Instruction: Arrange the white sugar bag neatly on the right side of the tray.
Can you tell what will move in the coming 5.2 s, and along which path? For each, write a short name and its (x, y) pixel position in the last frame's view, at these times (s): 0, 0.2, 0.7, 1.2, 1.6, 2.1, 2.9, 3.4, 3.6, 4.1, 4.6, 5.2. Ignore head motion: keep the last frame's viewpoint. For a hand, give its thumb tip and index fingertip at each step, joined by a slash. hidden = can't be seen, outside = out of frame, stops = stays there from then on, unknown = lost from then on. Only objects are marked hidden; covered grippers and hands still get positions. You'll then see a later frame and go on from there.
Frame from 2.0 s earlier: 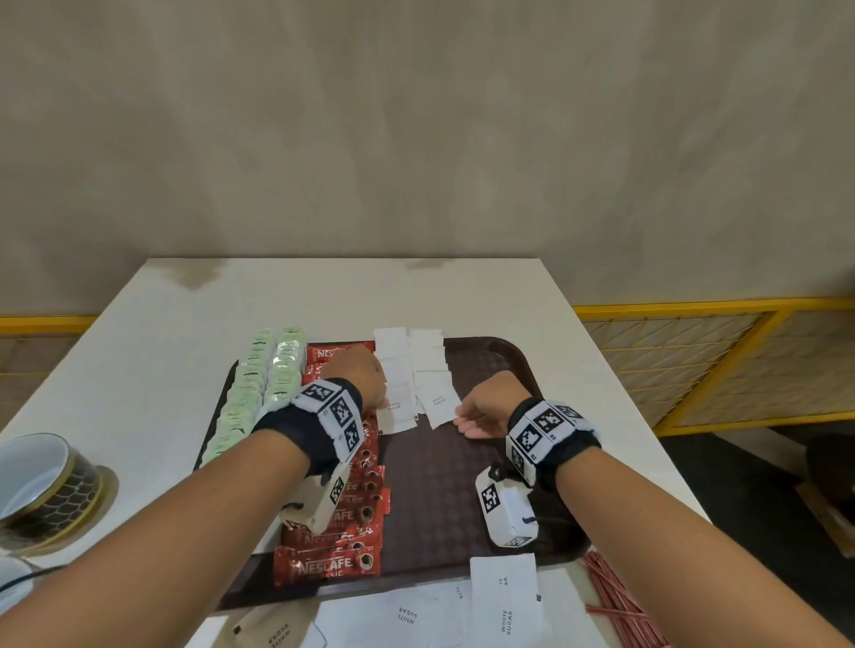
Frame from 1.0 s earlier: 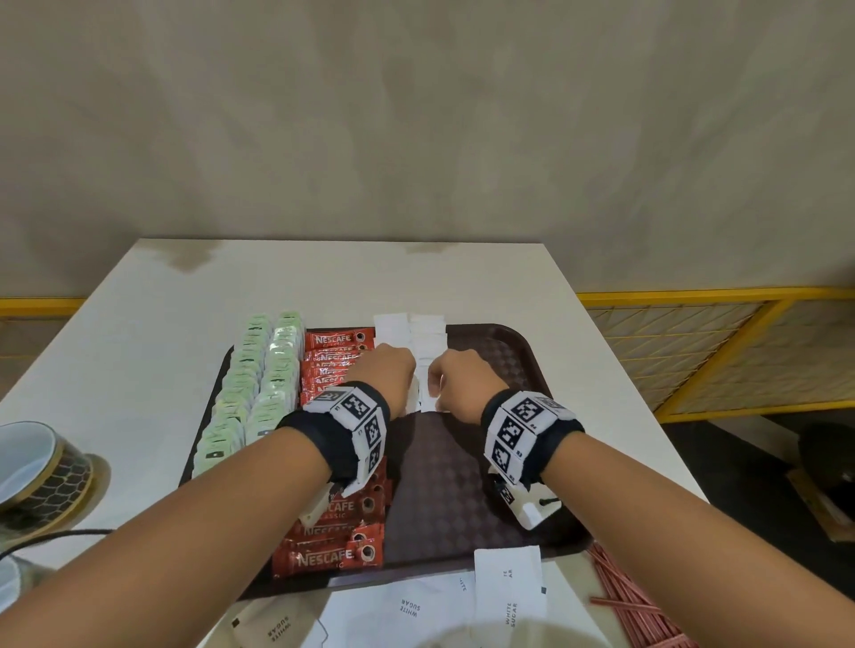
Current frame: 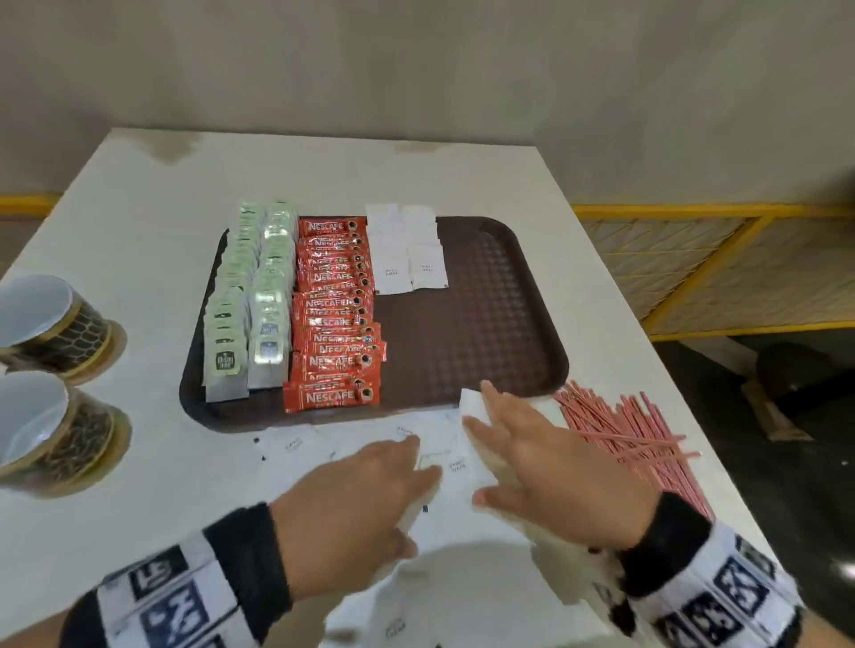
bunch of white sugar packets: (441, 454) (434, 462) (449, 448) (438, 450) (428, 446) (416, 447) (418, 380) (343, 421) (272, 425) (212, 434) (246, 420) (312, 406)
white sugar packet: hidden hidden hidden hidden hidden hidden hidden hidden hidden (286, 464) (299, 436) (371, 439)
left hand: (415, 536)/(441, 468) (357, 606)/(404, 535) (410, 475)/(423, 414) (422, 494)/(436, 446) (407, 500)/(388, 432) (408, 499)/(388, 435) (387, 397)/(404, 355) (335, 449)/(358, 394) (254, 442)/(279, 405) (172, 449)/(188, 397) (208, 423)/(222, 375) (302, 414)/(309, 362)
right hand: (472, 495)/(461, 412) (465, 530)/(460, 445) (457, 492)/(480, 448) (450, 488)/(447, 432) (461, 486)/(456, 442) (459, 481)/(436, 438) (455, 407)/(439, 365) (376, 414)/(381, 355) (342, 525)/(356, 463) (256, 572)/(264, 503) (329, 444)/(300, 442) (380, 421)/(366, 426)

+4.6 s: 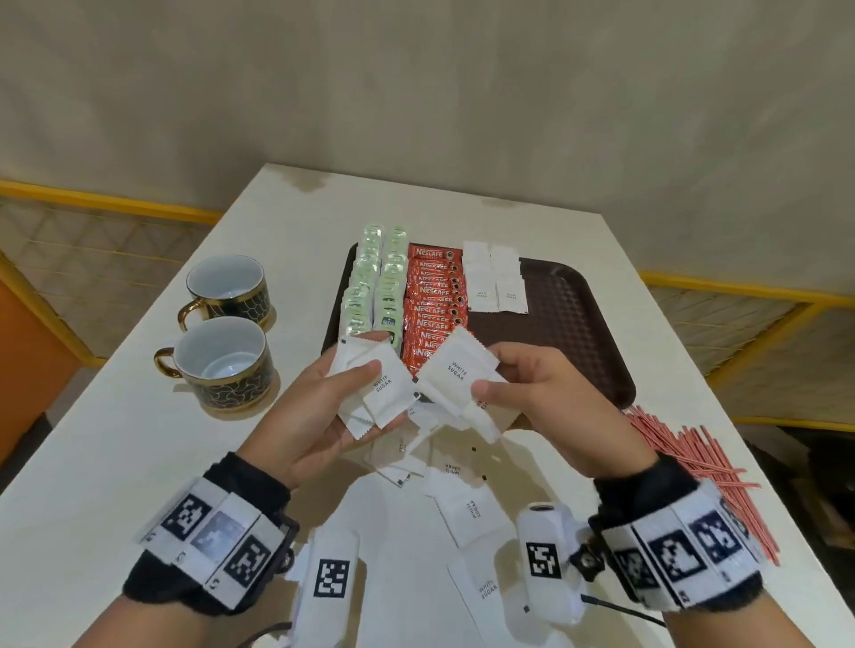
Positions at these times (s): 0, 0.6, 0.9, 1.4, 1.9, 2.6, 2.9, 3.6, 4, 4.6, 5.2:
bunch of white sugar packets: (371, 385) (429, 375) (440, 366) (463, 330) (457, 303) (419, 310) (420, 313) (425, 317) (451, 307) (477, 301) (470, 306)
white sugar packet: (460, 374) (515, 365) (523, 343) (529, 281) (535, 261) (515, 264) (510, 261) (535, 271) (535, 252) stops
white sugar packet: hidden hidden hidden hidden hidden hidden hidden hidden hidden (512, 300) (533, 304)
left hand: (379, 363)/(389, 333) (448, 368)/(449, 335) (460, 361)/(459, 331) (485, 320)/(483, 307) (485, 304)/(475, 281) (436, 305)/(427, 280) (440, 306)/(425, 288) (443, 310)/(430, 294) (462, 295)/(462, 286) (491, 286)/(497, 281) (485, 303)/(485, 284)
right hand: (472, 389)/(459, 379) (504, 384)/(495, 384) (511, 380)/(515, 375) (513, 342)/(520, 340) (515, 315)/(512, 309) (506, 301)/(518, 289) (502, 300)/(509, 290) (530, 306)/(536, 296) (520, 269)/(541, 274) (520, 303)/(521, 299) (543, 304)/(540, 304)

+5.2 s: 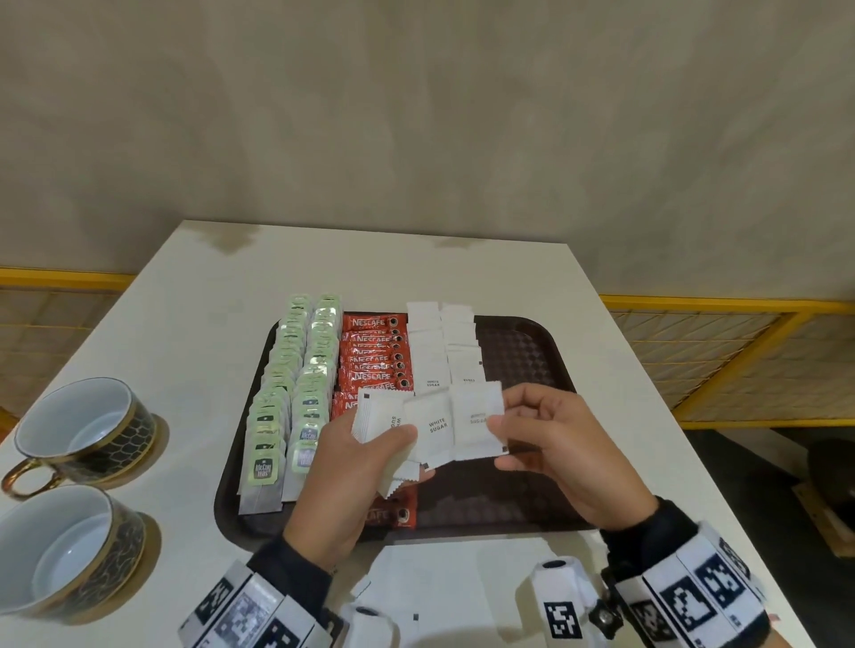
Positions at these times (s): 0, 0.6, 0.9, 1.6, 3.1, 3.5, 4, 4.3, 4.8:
bunch of white sugar packets: (394, 433) (351, 423) (339, 426) (352, 428) (400, 427) (405, 438) (403, 441) (392, 434) (389, 419)
white sugar packet: (477, 420) (450, 388) (442, 393) (472, 385) hidden hidden hidden (471, 388) (471, 388)
white sugar packet: hidden hidden hidden hidden (427, 398) (449, 397) (460, 447) (457, 450) (454, 482)
left hand: (414, 427)/(413, 400) (373, 413)/(370, 394) (360, 413)/(357, 395) (373, 417)/(369, 396) (401, 416)/(411, 390) (418, 430)/(419, 396) (422, 435)/(425, 403) (420, 432)/(418, 405) (424, 426)/(418, 403)
right hand: (488, 420)/(485, 417) (465, 393)/(466, 394) (461, 393)/(457, 391) (482, 392)/(493, 384) (430, 403)/(433, 384) (460, 392)/(457, 379) (458, 427)/(450, 397) (461, 430)/(456, 415) (462, 464)/(450, 443)

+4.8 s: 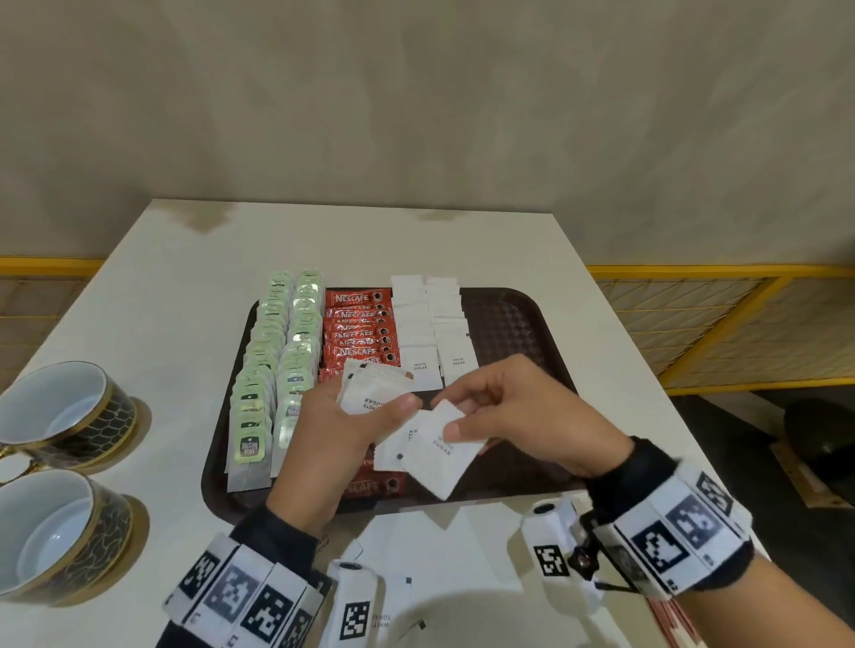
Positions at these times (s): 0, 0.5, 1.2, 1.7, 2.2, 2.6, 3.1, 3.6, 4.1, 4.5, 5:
bunch of white sugar packets: (374, 391) (364, 399) (359, 382) (302, 402) (305, 404) (323, 407) (378, 407) (388, 415) (396, 420) (381, 421) (378, 420)
white sugar packet: (442, 450) (428, 435) (419, 426) (434, 379) (452, 365) (463, 369) stops
white sugar packet: hidden hidden hidden hidden hidden hidden hidden (460, 392) (442, 434) (469, 449) (453, 437)
left hand: (409, 396)/(403, 374) (392, 387)/(392, 373) (383, 376)/(383, 373) (322, 380)/(319, 369) (327, 383)/(321, 371) (342, 385)/(343, 378) (387, 419)/(400, 380) (393, 407)/(414, 391) (395, 393)/(415, 389) (392, 410)/(396, 392) (405, 416)/(401, 388)
right hand: (449, 432)/(437, 413) (446, 417)/(426, 406) (427, 415)/(429, 400) (448, 374)/(450, 361) (460, 356)/(462, 340) (465, 358)/(464, 348) (418, 359)/(427, 352) (468, 373)/(461, 365) (452, 450)/(447, 396) (483, 437)/(472, 438) (465, 443)/(455, 431)

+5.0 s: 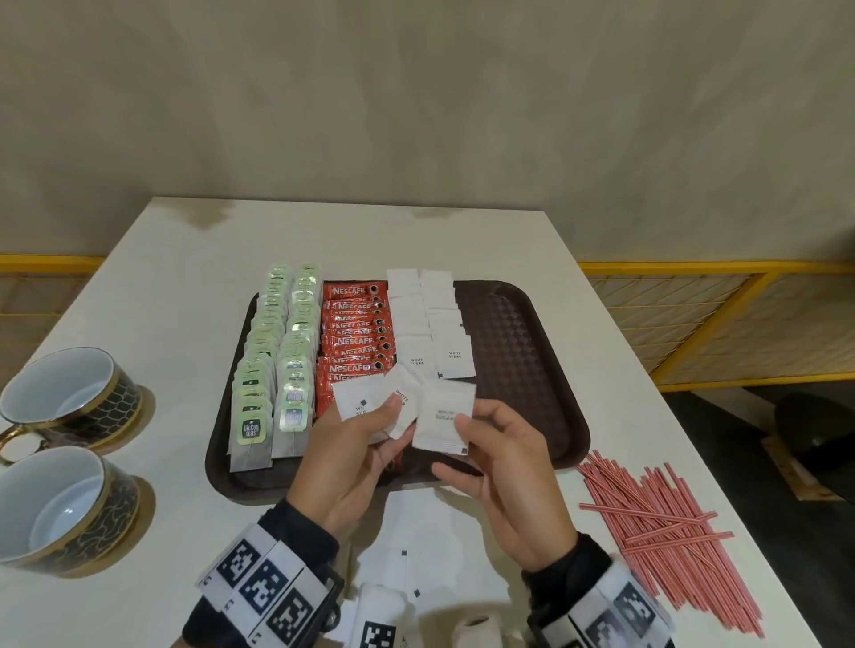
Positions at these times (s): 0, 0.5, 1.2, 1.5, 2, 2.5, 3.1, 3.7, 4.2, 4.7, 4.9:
bunch of white sugar packets: (374, 401) (390, 405) (326, 411) (313, 417) (312, 419) (321, 423) (346, 406) (387, 402) (422, 375) stops
white sugar packet: (445, 415) (436, 405) (450, 361) (427, 359) (439, 347) (458, 360) hidden hidden (456, 366) stops
left hand: (400, 397)/(396, 372) (423, 408)/(425, 377) (343, 395)/(349, 385) (328, 396)/(333, 383) (330, 399)/(332, 388) (340, 404)/(345, 392) (337, 376)/(359, 370) (368, 372)/(395, 375) (288, 429)/(309, 418) (260, 508)/(271, 504) (302, 586)/(331, 527)
right hand: (457, 420)/(448, 410) (443, 409)/(441, 417) (445, 352)/(440, 341) (422, 348)/(412, 337) (439, 331)/(428, 307) (464, 346)/(467, 341) (422, 374)/(405, 355) (401, 378)/(401, 373) (435, 353)/(429, 352) (402, 431)/(414, 422) outside/(352, 582)

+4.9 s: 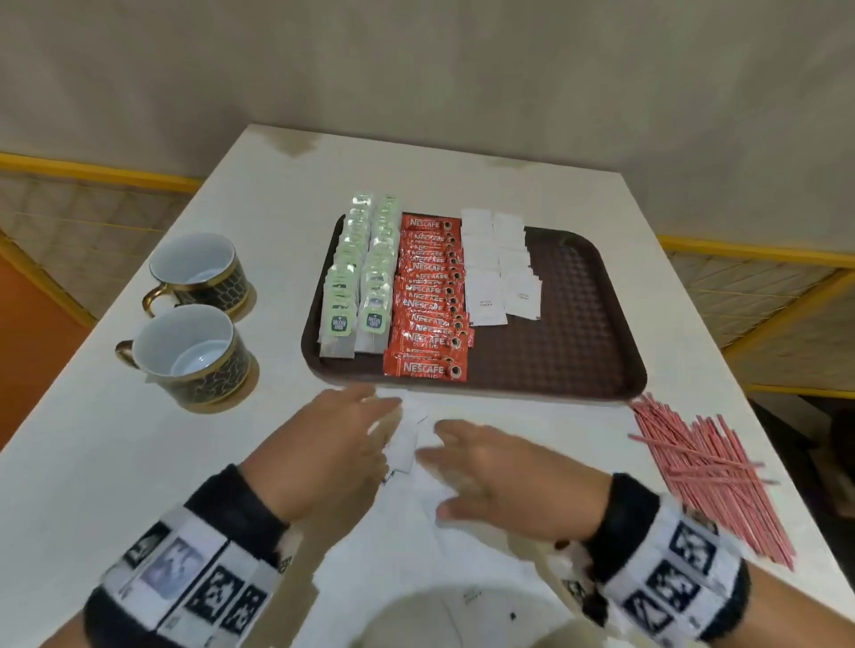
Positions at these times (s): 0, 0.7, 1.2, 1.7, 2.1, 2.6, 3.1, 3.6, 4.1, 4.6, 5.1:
bunch of white sugar packets: (403, 448) (409, 474) (406, 480) (405, 462) (440, 416) (427, 401) (428, 383) (429, 360) (442, 350) (399, 330) (392, 334)
white sugar packet: hidden (457, 525) (456, 515) (468, 512) (451, 406) (451, 402) (520, 349) (471, 381) (461, 382) (500, 347) (536, 300)
left hand: (384, 443)/(409, 404) (401, 502)/(417, 427) (404, 506)/(403, 435) (403, 480)/(394, 465) (443, 392)/(486, 379) (445, 392)/(455, 356) (447, 377)/(461, 345) (448, 333)/(452, 317) (448, 337)/(467, 318) (411, 299)/(417, 276) (408, 304)/(412, 278)
right hand: (438, 506)/(422, 453) (450, 575)/(442, 497) (458, 563)/(450, 473) (489, 520)/(487, 521) (459, 434)/(444, 386) (452, 398)/(471, 350) (526, 357)/(539, 346) (476, 391)/(468, 379) (461, 387)/(468, 387) (507, 354)/(513, 346) (537, 304)/(541, 299)

